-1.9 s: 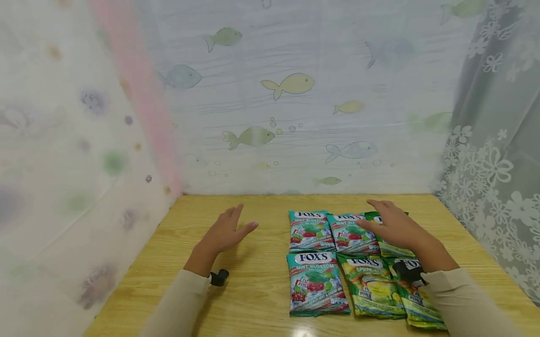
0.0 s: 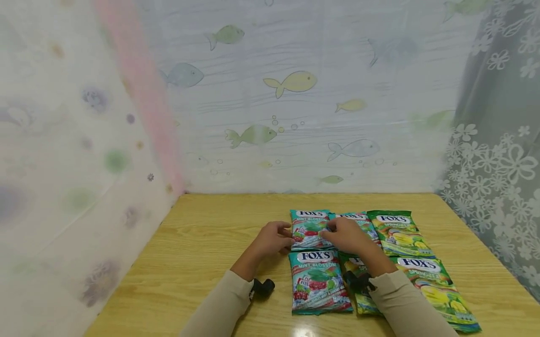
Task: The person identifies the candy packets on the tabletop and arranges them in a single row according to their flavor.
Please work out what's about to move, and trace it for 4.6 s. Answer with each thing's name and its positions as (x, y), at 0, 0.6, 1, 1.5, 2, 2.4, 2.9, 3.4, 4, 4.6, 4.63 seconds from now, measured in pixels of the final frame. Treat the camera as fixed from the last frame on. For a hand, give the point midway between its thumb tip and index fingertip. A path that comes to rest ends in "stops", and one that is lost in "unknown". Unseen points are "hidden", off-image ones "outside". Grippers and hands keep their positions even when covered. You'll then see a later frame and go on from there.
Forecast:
teal Fox's Mint Blossom candy packet: (311, 229) (308, 229) (307, 229) (305, 227) (296, 222) (285, 221) (271, 220) (254, 217) (240, 218) (232, 222) (231, 222)
left hand: (291, 233) (290, 233) (292, 233) (290, 231) (282, 225) (270, 223) (255, 221) (238, 218) (223, 219) (215, 223) (214, 223)
right hand: (319, 235) (318, 233) (318, 233) (316, 229) (308, 226) (297, 224) (282, 222) (265, 219) (248, 220) (242, 225) (241, 226)

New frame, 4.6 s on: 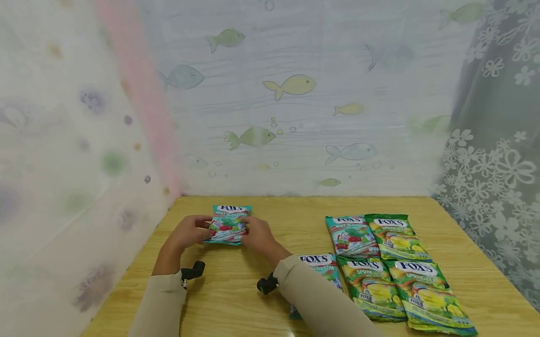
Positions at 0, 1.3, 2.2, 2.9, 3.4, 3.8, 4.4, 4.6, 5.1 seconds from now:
left hand: (212, 226) (203, 229) (202, 231) (202, 231) (204, 224) (212, 218) (228, 216) (235, 216) (255, 219)
right hand: (239, 228) (232, 232) (231, 232) (234, 228) (234, 230) (244, 224) (267, 218) (278, 220) (306, 216)

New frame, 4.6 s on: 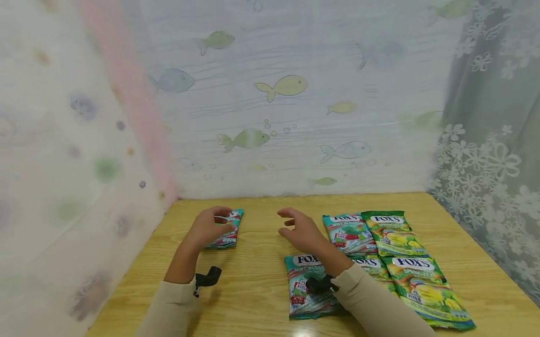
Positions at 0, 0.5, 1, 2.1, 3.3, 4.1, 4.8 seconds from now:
left hand: (231, 218) (251, 220) (274, 221) (322, 223) (340, 236) (333, 234) (334, 235)
right hand: (275, 221) (303, 215) (329, 209) (361, 212) (353, 224) (347, 224) (348, 226)

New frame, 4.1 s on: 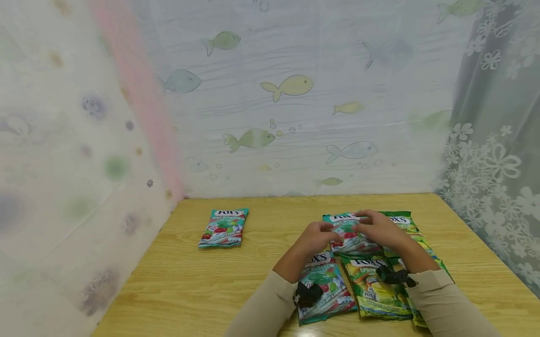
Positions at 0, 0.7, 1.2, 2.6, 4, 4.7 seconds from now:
teal Fox's Mint Blossom candy packet: (350, 234) (350, 233) (351, 232) (342, 217) (314, 212) (295, 214)
left hand: (336, 230) (337, 231) (335, 228) (325, 214) (298, 210) (281, 212)
right hand: (351, 220) (351, 223) (353, 220) (351, 209) (323, 205) (304, 208)

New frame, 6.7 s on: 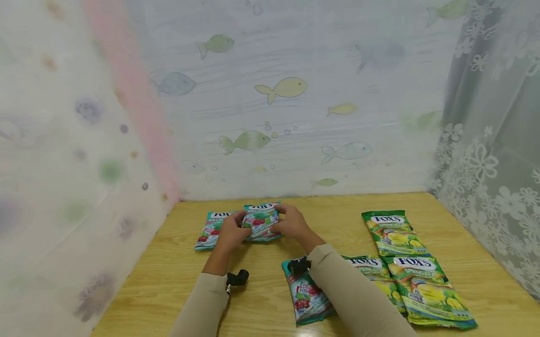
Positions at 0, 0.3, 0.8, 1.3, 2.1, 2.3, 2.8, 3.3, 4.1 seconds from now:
teal Fox's Mint Blossom candy packet: (216, 230) (216, 230) (216, 230) (211, 262) (203, 261) stops
teal Fox's Mint Blossom candy packet: (262, 223) (259, 225) (256, 228) (258, 252) (252, 252) stops
left hand: (248, 220) (245, 222) (243, 226) (238, 249) (231, 249) (229, 250) (229, 251) (229, 252) (234, 243)
right hand: (270, 216) (267, 220) (265, 224) (262, 245) (257, 247) stops

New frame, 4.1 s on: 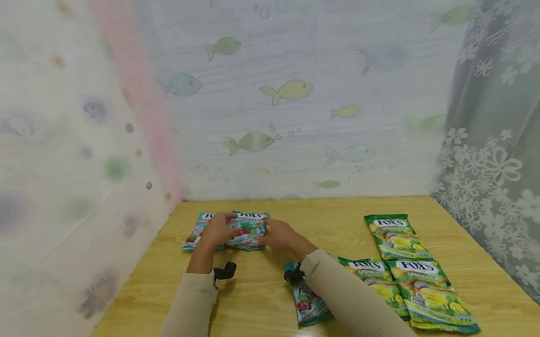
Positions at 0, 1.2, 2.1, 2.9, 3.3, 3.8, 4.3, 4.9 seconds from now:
teal Fox's Mint Blossom candy packet: (310, 299) (310, 299) (310, 299) (310, 299) (319, 287) (317, 286) (313, 284) (311, 282)
left hand: (238, 223) (270, 229) (285, 244) (289, 268) (293, 276) (292, 275) (288, 273) (288, 270)
right hand: (258, 230) (290, 231) (315, 240) (326, 259) (324, 264) (322, 268) stops

